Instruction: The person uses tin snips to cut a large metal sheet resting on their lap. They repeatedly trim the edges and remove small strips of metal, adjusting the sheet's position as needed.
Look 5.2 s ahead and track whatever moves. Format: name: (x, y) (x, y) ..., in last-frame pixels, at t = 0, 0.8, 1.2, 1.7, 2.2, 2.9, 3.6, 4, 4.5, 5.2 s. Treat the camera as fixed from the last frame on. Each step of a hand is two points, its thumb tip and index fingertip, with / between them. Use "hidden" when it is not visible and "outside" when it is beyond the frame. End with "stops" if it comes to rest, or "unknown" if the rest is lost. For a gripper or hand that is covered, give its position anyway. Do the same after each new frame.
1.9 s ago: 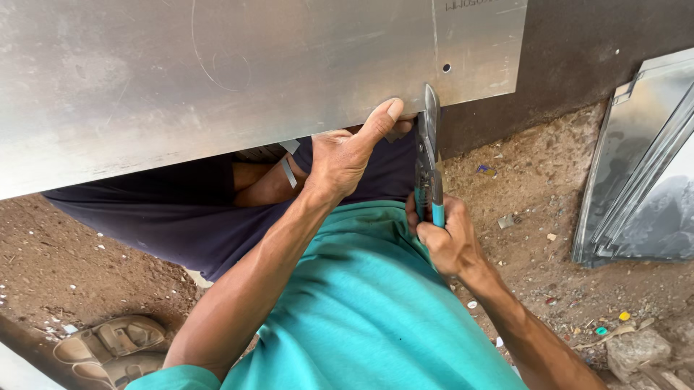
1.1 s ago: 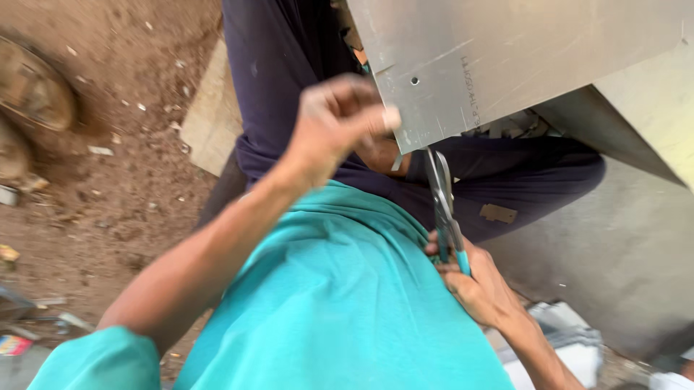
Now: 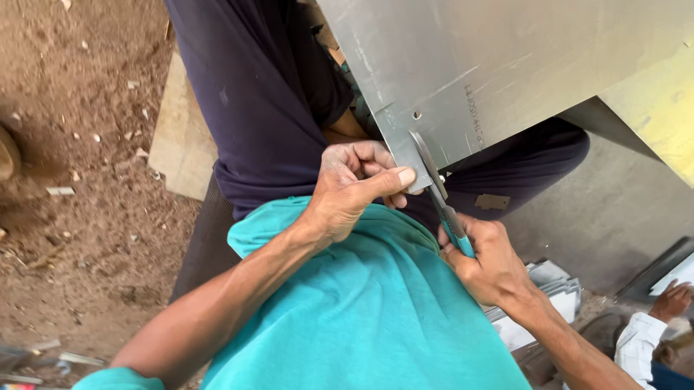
large metal sheet: (488, 65) (480, 68) (436, 51) (350, 33) (378, 40) (592, 83) (586, 77) (510, 49) (482, 39) outside
teal-handled tin snips: (439, 197) (422, 171) (451, 210) (419, 133) (441, 120) (472, 203) (482, 196) (448, 179) (454, 154) (398, 192)
wide metal offcut strip: (401, 152) (373, 133) hidden hidden hidden hidden hidden hidden hidden hidden
left hand: (406, 169)/(401, 171) (377, 150)/(360, 128) (413, 166)/(415, 148) (267, 130)/(280, 96) (284, 102)/(294, 86) (601, 179)/(592, 173) (591, 181)/(576, 172) (495, 132)/(483, 127) (435, 102)/(430, 104) (406, 31)/(409, 12)
right hand: (447, 243)/(444, 238) (457, 232)/(450, 226) (440, 262)/(431, 254) (421, 211)/(397, 185) (457, 181)/(456, 178) (482, 250)/(485, 215) (493, 235)/(488, 225) (481, 226)/(477, 220) (477, 205)/(467, 196) (433, 237)/(443, 225)

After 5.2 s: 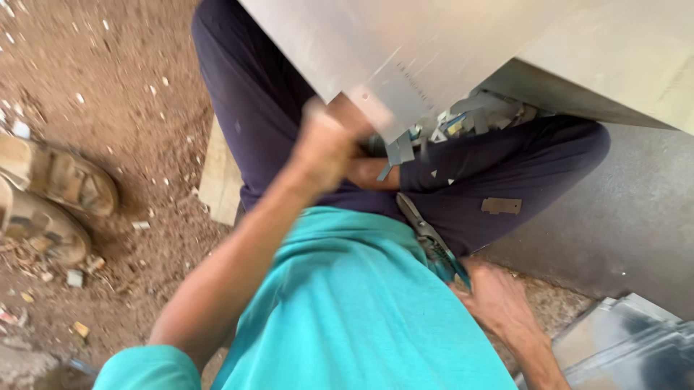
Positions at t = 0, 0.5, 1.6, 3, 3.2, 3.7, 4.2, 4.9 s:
large metal sheet: (385, 49) (563, 5) (635, 20) (520, 75) (508, 83) (505, 91) (511, 93) (518, 118)
small dark metal marking gauge: (501, 206) (501, 206) hidden (620, 227) (619, 225) (616, 222) (559, 212) (498, 201)
left hand: (367, 104)/(373, 90) (467, 213)/(490, 192) (430, 144)/(406, 169) (507, 156)/(611, 137) (502, 162)/(601, 141) (483, 161)/(590, 144) (482, 178)/(587, 148) (549, 145)/(541, 132)
right hand: (452, 281)/(464, 268) (410, 226)/(404, 211) unknown

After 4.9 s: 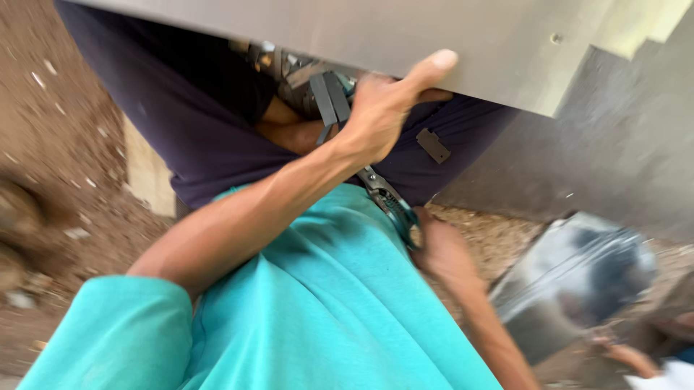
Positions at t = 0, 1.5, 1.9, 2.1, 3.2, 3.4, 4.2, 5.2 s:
large metal sheet: (401, 38) (249, 78) (309, 35) (335, 39) (347, 40) (352, 41) outside (446, 5)
teal-handled tin snips: (387, 202) (410, 173) (415, 198) (423, 197) (434, 184) (440, 179) (453, 211) (460, 166)
left hand: (442, 68)/(440, 58) (235, 140)/(249, 121) (421, 109)/(425, 112) (438, 111)/(444, 114) (440, 115)/(432, 122) (443, 119)/(435, 126) (545, 122)/(538, 90) (566, 112)/(553, 108)
right hand: (418, 243)/(427, 210) (396, 223)/(393, 212) (391, 245)/(383, 215) (394, 235)/(392, 205) (406, 209)/(400, 199) (414, 202)/(412, 190) (436, 248)/(433, 241) (465, 207)/(458, 181)

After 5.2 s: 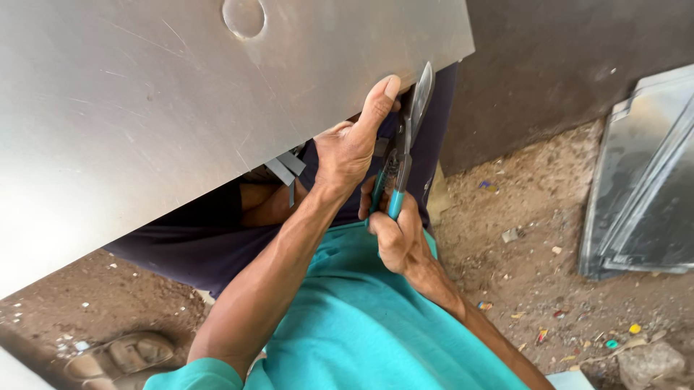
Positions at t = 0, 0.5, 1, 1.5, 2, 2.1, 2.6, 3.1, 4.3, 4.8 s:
large metal sheet: (195, 97) (194, 115) (125, 178) (125, 184) (128, 188) (135, 188) (132, 153) (172, 134) (164, 150) (130, 158)
teal-handled tin snips: (403, 146) (409, 177) (318, 198) (277, 199) (290, 197) (304, 196) (368, 181) (380, 160) (362, 164) (330, 143)
narrow metal offcut strip: hidden hidden hidden (188, 230) (191, 246) (180, 247) hidden hidden hidden hidden
left hand: (394, 88)/(392, 82) (369, 98)/(375, 99) (186, 242)/(180, 217) (189, 240)/(182, 213) (187, 255)/(188, 229) (186, 261)/(180, 237) (264, 150)/(276, 144) (293, 132)/(297, 123) (240, 147)/(252, 135) (278, 120)/(287, 112)
right hand: (378, 223)/(363, 198) (389, 242)/(374, 223) (372, 237)/(347, 220) (319, 222)/(322, 212) (333, 211)/(341, 205) (351, 214)/(352, 208) (373, 257)/(356, 235) (366, 234)/(362, 230) (370, 233)/(364, 212) (317, 225)/(317, 213)

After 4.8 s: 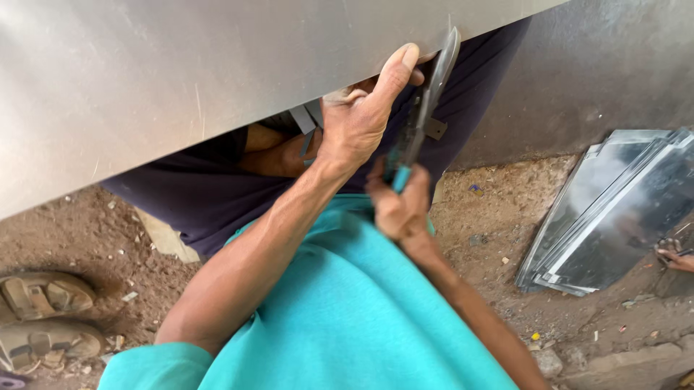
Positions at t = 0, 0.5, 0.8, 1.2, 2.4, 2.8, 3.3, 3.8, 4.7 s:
large metal sheet: (217, 65) (248, 62) (228, 74) (94, 162) (99, 160) (119, 157) (100, 131) (106, 108) (261, 12)
teal-handled tin snips: (423, 112) (448, 146) (433, 160) (288, 188) (275, 143) (315, 133) (374, 90) (374, 186) (374, 186)
small dark metal marking gauge: (435, 129) (435, 129) (435, 129) (435, 129) (435, 129) (435, 129) (435, 129) (435, 129) (443, 66)
left hand: (403, 72)/(408, 66) (361, 136)/(354, 106) outside (142, 143)/(161, 124) (148, 153)/(168, 137) (281, 103)/(292, 86) (261, 40)/(283, 46) (315, 62)/(307, 37) (293, 99)/(293, 104)
right hand: (392, 190)/(390, 178) (433, 199)/(428, 192) (430, 209)/(422, 202) (355, 223)/(337, 212) (366, 171)/(366, 172) (329, 228)/(322, 216) (421, 154)/(425, 144) (414, 178)/(421, 166) (438, 71)/(449, 53)

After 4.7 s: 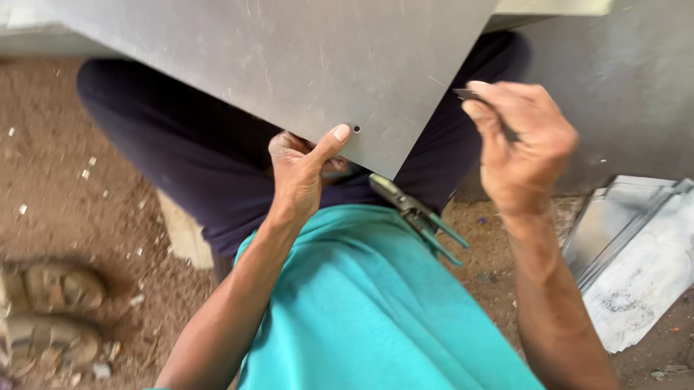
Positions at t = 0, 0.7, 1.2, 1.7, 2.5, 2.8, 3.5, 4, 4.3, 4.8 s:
large metal sheet: (314, 60) (312, 32) (305, 43) (290, 38) (331, 53) (363, 47) (406, 52) (434, 70) (248, 82) (221, 93)
teal-handled tin snips: (412, 213) (412, 213) (412, 213) (412, 213) (412, 213) (458, 231) (541, 165) (443, 218) (336, 224) (244, 220)
small dark metal marking gauge: (475, 101) (483, 81) (488, 66) (481, 97) (466, 156) (466, 156) hidden hidden hidden hidden
left hand: (339, 134)/(336, 136) (372, 116)/(366, 99) (370, 121)/(367, 126) (366, 121)/(366, 122) (327, 87)/(324, 86) (461, 123)/(457, 125) (511, 125)/(505, 127) (392, 137)/(386, 123) (221, 157)/(227, 155) (236, 187)/(246, 185)
right hand: (473, 111)/(485, 96) (429, 133)/(417, 127) (489, 68)/(493, 49) (481, 73)/(464, 66) (452, 247)/(470, 205) (448, 257)/(452, 241) (488, 235)/(471, 225) (459, 253)/(452, 248) (426, 243)/(404, 222) (368, 232)/(350, 218)

